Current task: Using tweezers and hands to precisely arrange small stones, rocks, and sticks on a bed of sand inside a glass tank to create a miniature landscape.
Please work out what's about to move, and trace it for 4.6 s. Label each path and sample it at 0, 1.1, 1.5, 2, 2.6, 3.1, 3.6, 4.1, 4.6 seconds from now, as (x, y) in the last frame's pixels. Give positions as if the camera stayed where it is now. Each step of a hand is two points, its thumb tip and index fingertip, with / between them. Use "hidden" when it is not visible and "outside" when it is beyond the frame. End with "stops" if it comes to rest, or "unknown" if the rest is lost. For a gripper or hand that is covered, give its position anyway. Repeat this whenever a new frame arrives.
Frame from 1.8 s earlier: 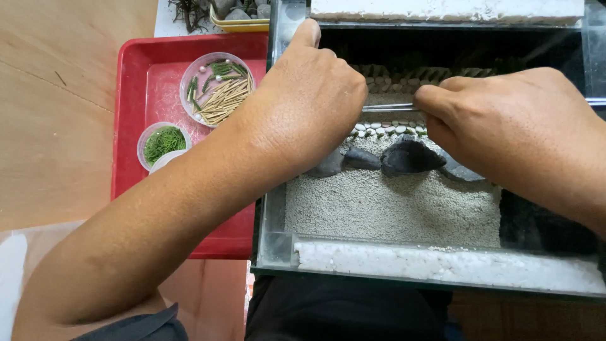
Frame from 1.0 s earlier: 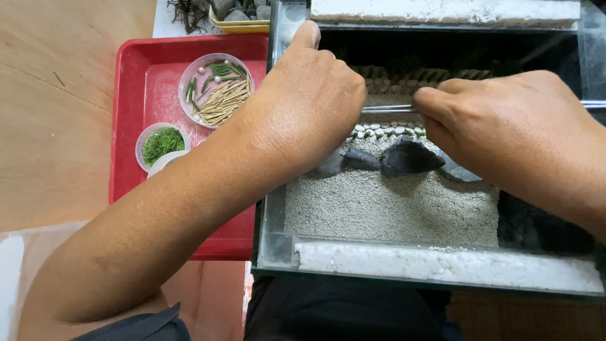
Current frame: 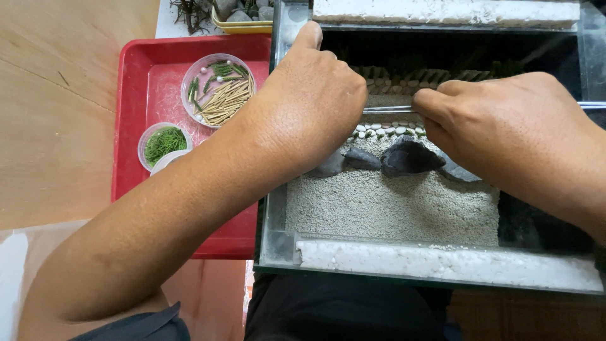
left hand: (337, 96)/(332, 121) (344, 98)/(333, 121) (342, 102)/(330, 125) (342, 104)/(329, 126) (342, 100)/(332, 125) (344, 102)/(332, 123) (343, 103)/(332, 122) (342, 104)/(330, 121) (342, 110)/(328, 125)

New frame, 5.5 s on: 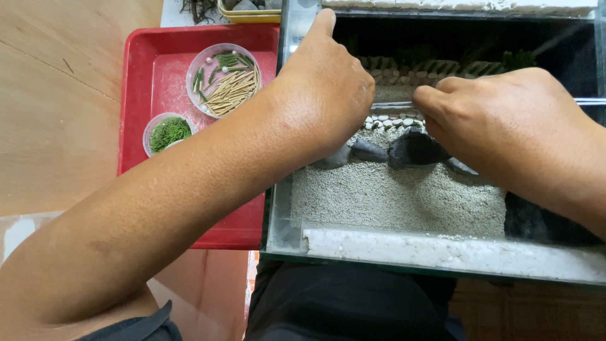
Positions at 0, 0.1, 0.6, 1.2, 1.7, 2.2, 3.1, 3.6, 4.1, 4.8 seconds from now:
long metal tweezers: (404, 105) (404, 105) (403, 105) (404, 104) (410, 103) (406, 101) (392, 78) (389, 83) (405, 81) (397, 85)
left hand: (345, 108)/(335, 113) (346, 106)/(335, 114) (346, 102)/(332, 117) (344, 111)/(338, 108) (342, 109)/(332, 117) (345, 113)/(339, 113) (358, 76)/(361, 93) (359, 79)/(361, 97) (355, 79)/(358, 97) (348, 81)/(352, 99)
right hand: (434, 110)/(459, 124) (436, 109)/(459, 126) (430, 109)/(458, 124) (436, 108)/(460, 123) (437, 102)/(465, 123) (436, 107)/(459, 121) (431, 75)/(437, 94) (428, 80)/(436, 100) (444, 73)/(459, 98) (430, 82)/(445, 101)

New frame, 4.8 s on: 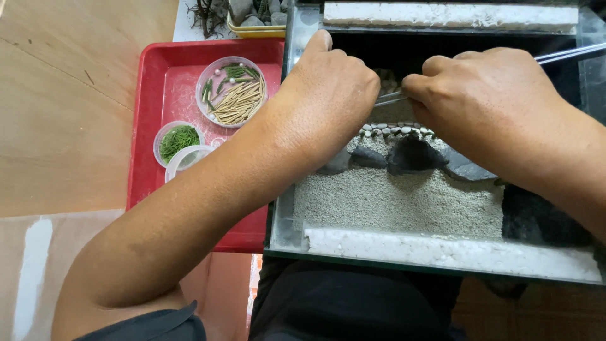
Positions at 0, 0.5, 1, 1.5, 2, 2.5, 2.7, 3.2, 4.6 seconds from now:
long metal tweezers: (395, 97) (404, 100) (404, 99) (450, 75) (480, 96) (489, 91) (488, 89) (490, 95) (491, 95)
left hand: (349, 92)/(353, 109) (344, 95)/(350, 112) (342, 93)/(349, 107) (394, 48)/(407, 28) (169, 149)/(182, 133) (204, 99)/(208, 96) (207, 95)/(212, 93) (208, 97)/(221, 96) (230, 98)/(232, 95)
right hand: (426, 93)/(441, 111) (430, 94)/(452, 117) (423, 98)/(448, 114) (477, 81)/(494, 90) (505, 109)/(498, 75) (517, 106)/(511, 79) (522, 113)/(515, 77) (529, 120)/(519, 86) (529, 121)/(520, 83)

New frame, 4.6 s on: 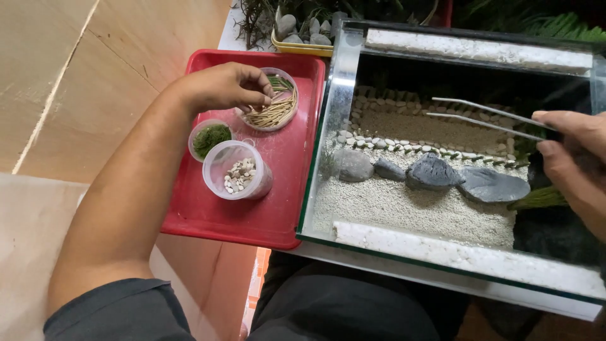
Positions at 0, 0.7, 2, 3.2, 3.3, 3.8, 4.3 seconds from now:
long metal tweezers: (511, 123) (532, 105) (495, 116) (476, 122) (466, 118) (456, 121) (443, 126)
tiny twig piece: hidden hidden (420, 94) (408, 115) (403, 116) hidden hidden
left hand: (268, 103)/(270, 100) (397, 100)/(394, 95) (403, 115)/(404, 104) (368, 104)/(382, 109) (374, 101)/(383, 103) (380, 108)/(389, 114) (378, 110)/(385, 121)
right hand: (546, 149)/(539, 114) (564, 121)/(556, 103) (517, 140)/(515, 112) (507, 126)/(516, 139) (501, 126)/(512, 134) (495, 123)/(503, 139) (489, 131)/(497, 151)

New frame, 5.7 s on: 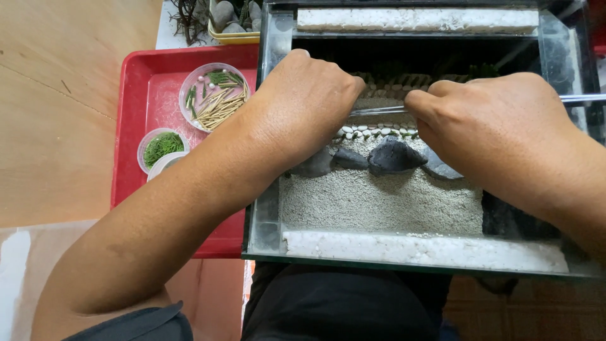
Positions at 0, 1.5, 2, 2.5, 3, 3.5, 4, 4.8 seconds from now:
left hand: (328, 101)/(336, 109) (326, 103)/(331, 117) (326, 102)/(331, 115) (326, 102)/(328, 117) (326, 102)/(328, 117) (328, 104)/(330, 117) (328, 104)/(330, 118) (327, 102)/(326, 121)
right hand: (450, 109)/(455, 132) (447, 108)/(453, 130) (453, 107)/(455, 133) (436, 108)/(449, 132) (447, 109)/(452, 134) (451, 106)/(452, 132) (447, 111)/(446, 132) (442, 110)/(445, 134)

